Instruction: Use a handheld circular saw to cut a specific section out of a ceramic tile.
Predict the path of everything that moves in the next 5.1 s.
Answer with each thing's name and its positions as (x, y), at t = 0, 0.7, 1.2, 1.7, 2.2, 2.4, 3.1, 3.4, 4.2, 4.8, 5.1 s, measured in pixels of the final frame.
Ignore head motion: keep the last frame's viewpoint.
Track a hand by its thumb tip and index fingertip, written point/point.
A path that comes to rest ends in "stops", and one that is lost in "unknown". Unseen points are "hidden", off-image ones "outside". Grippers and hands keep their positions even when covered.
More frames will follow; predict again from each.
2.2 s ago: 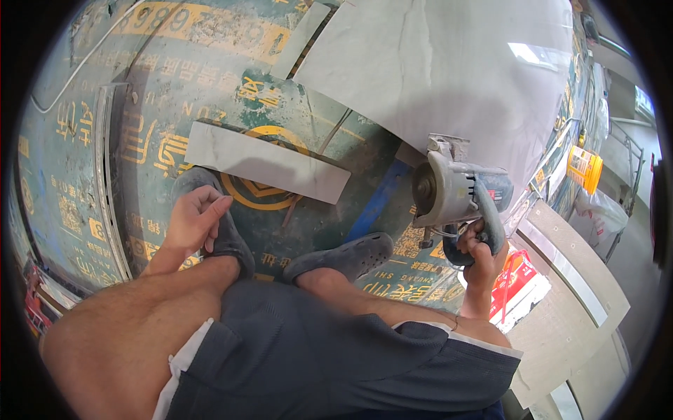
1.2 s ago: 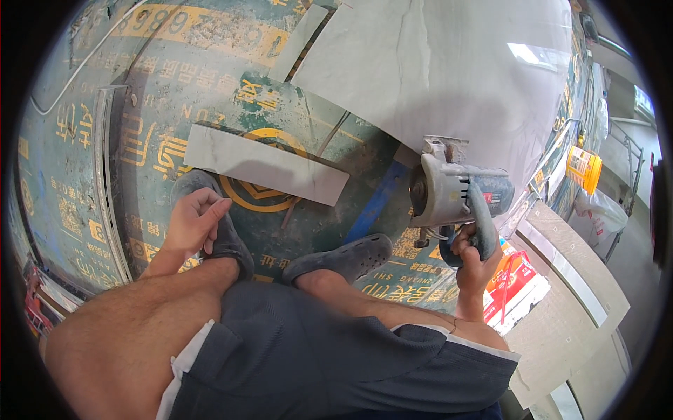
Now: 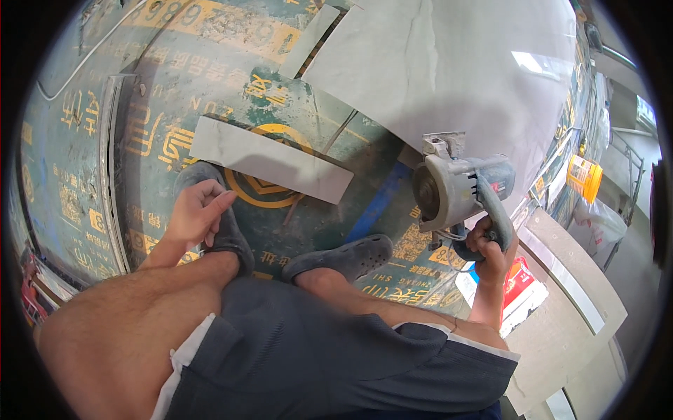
handheld circular saw: (461, 193) (460, 191) (472, 209) (505, 196) (511, 218) (502, 237) (425, 288) (403, 262) (357, 266) (356, 261) (352, 272)
large grey ceramic tile: (447, 76) (447, 76) (447, 76) (447, 76) (447, 76) (447, 76) (441, 55) (441, 55) (475, 63) (492, 69) (499, 60)
left hand: (233, 194)/(226, 205) (232, 193)/(225, 204) (226, 192)/(224, 205) (221, 209)/(228, 210) (235, 59)/(239, 69) (268, 45)/(258, 59) (283, 61)/(308, 75) (300, 59)/(309, 69) (328, 44)/(329, 53) (358, 43)/(349, 59) (383, 42)/(367, 59)
right hand: (485, 242)/(482, 222) (478, 238)/(473, 217) (495, 258)/(491, 238) (522, 234)/(521, 215) (531, 252)/(528, 240) (527, 274)/(521, 265) (460, 338)/(447, 326) (431, 315)/(422, 304) (347, 303)/(348, 294) (346, 294)/(347, 287) (340, 306)/(341, 295)

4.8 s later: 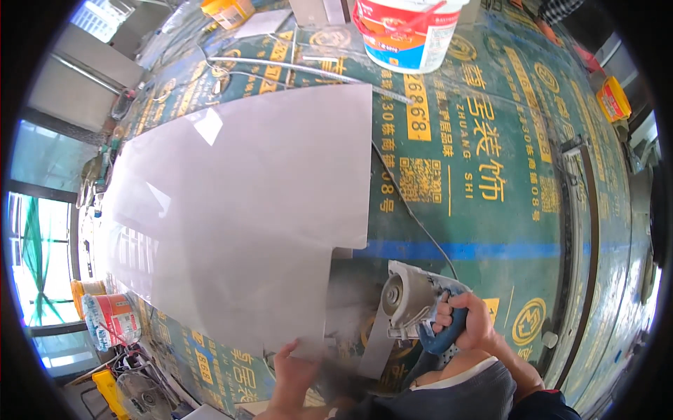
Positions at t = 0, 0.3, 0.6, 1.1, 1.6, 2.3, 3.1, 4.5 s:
handheld circular saw: (421, 302) (433, 299) (442, 288) (575, 150) (593, 137) (594, 114) (554, 231) (396, 313)
large grey ceramic tile: (237, 210) (225, 220) (226, 220) (223, 218) (214, 210) (217, 209) (218, 212) (193, 220)
left hand: (293, 343)/(304, 332) (286, 345)/(298, 333) (276, 351)/(291, 336) (270, 359)/(282, 343) (250, 363)/(266, 344) (251, 357)/(262, 347) (253, 347)/(270, 339) (321, 346)/(319, 344)
right hand: (453, 300)/(448, 298) (466, 299)/(459, 296) (474, 295)/(468, 288) (585, 190)/(582, 169) (620, 156)/(613, 146) (614, 121)/(610, 122) (604, 239)/(592, 225) (449, 293)/(445, 301)

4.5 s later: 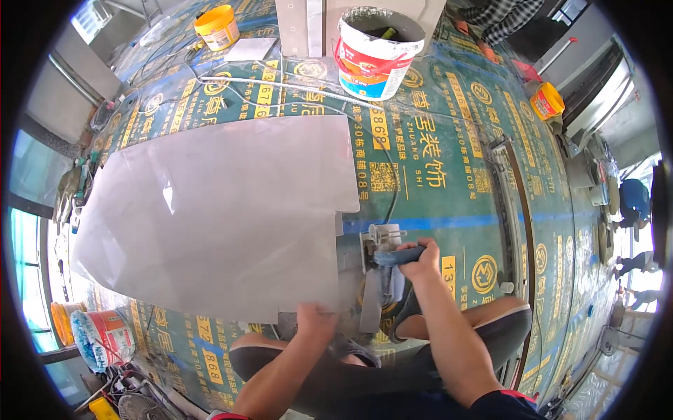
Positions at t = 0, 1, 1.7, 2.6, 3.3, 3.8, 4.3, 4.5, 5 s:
handheld circular saw: (387, 258) (362, 249) (358, 249) (356, 248) (356, 250) (354, 249) (353, 249) stops
large grey ceramic tile: (216, 215) (227, 223) (232, 223) (234, 223) stops
left hand: (331, 308)/(327, 308) (325, 325)/(327, 312) (329, 311)/(327, 312) (323, 313)/(322, 300) stops
right hand: (419, 238)/(418, 244) (394, 243)/(391, 246) (391, 245)/(391, 250) (389, 244)/(389, 250) (390, 245)/(389, 252) (389, 243)/(388, 251) (387, 244)/(386, 251) stops

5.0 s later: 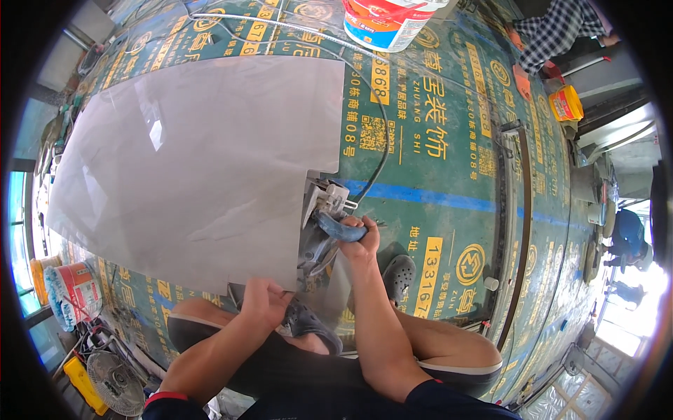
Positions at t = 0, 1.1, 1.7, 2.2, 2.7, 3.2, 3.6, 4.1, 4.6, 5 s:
handheld circular saw: (326, 219) (327, 216) (326, 216) (327, 215) (327, 215) (328, 215) (332, 215) (329, 214) (329, 216) (367, 214)
right hand: (365, 217)/(362, 226) (366, 217)/(362, 225) (362, 217)/(358, 224) (361, 216)/(358, 224) (359, 216)/(356, 223) (360, 216)/(358, 224) (366, 216)/(362, 224) (362, 214)/(358, 221) (361, 214)/(358, 222) (403, 216)/(400, 224)

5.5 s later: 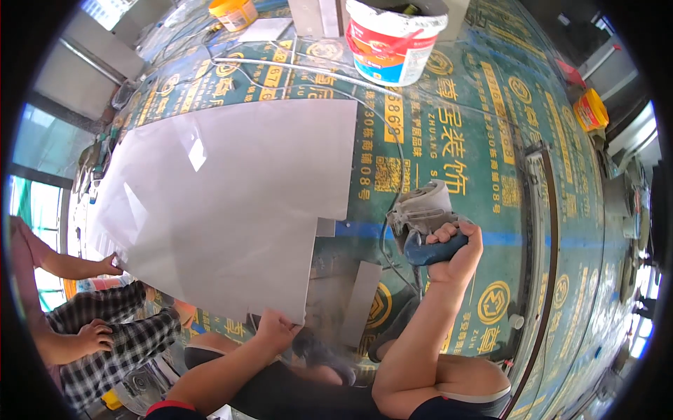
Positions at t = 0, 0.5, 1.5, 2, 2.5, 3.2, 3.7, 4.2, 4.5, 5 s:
handheld circular saw: (425, 219) (422, 184) (490, 187) (503, 200) (496, 193) stops
large grey ceramic tile: (223, 199) (220, 201) (197, 199) (195, 194) (186, 196) (125, 41) stops
left hand: (287, 317)/(289, 310) (274, 312)/(280, 301) (209, 344)/(215, 341) (201, 309)/(207, 287) (217, 318)/(221, 288) (228, 355)/(229, 354) (240, 385)/(240, 373) (253, 419)/(258, 412) outside outside
right hand: (465, 222)/(462, 230) (465, 175)/(461, 182) (510, 189)/(510, 186) (530, 200)/(525, 202) (461, 210)/(461, 209) (420, 331)/(419, 311) (428, 334)/(426, 320) (455, 379)/(450, 371) (432, 412)/(441, 400) (556, 312)/(554, 300)

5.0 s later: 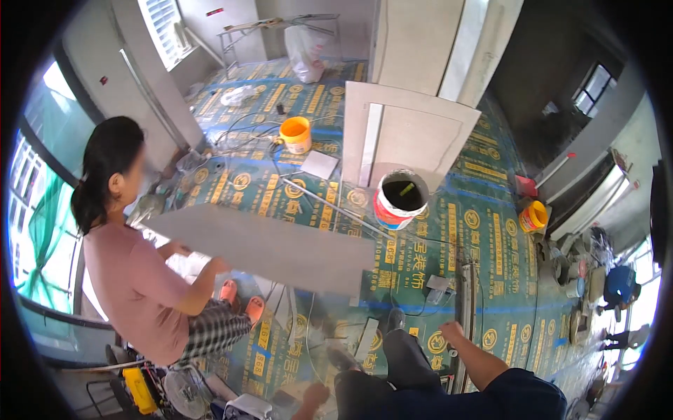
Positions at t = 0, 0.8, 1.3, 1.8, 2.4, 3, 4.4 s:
large grey ceramic tile: (263, 247) (263, 247) (263, 247) (263, 247) (263, 247) (263, 247) (264, 196)
left hand: (329, 388)/(324, 388) (353, 356)/(353, 357) (349, 379)/(350, 379) (320, 364)/(322, 364) (306, 363)/(309, 365) (325, 335)/(326, 336) (374, 315)/(372, 321)
right hand: (439, 330)/(441, 328) (413, 258)/(413, 260) (429, 268)/(432, 271) (416, 268)/(423, 269) (427, 306)/(429, 309) (433, 272)/(432, 273) (366, 214)/(373, 212)

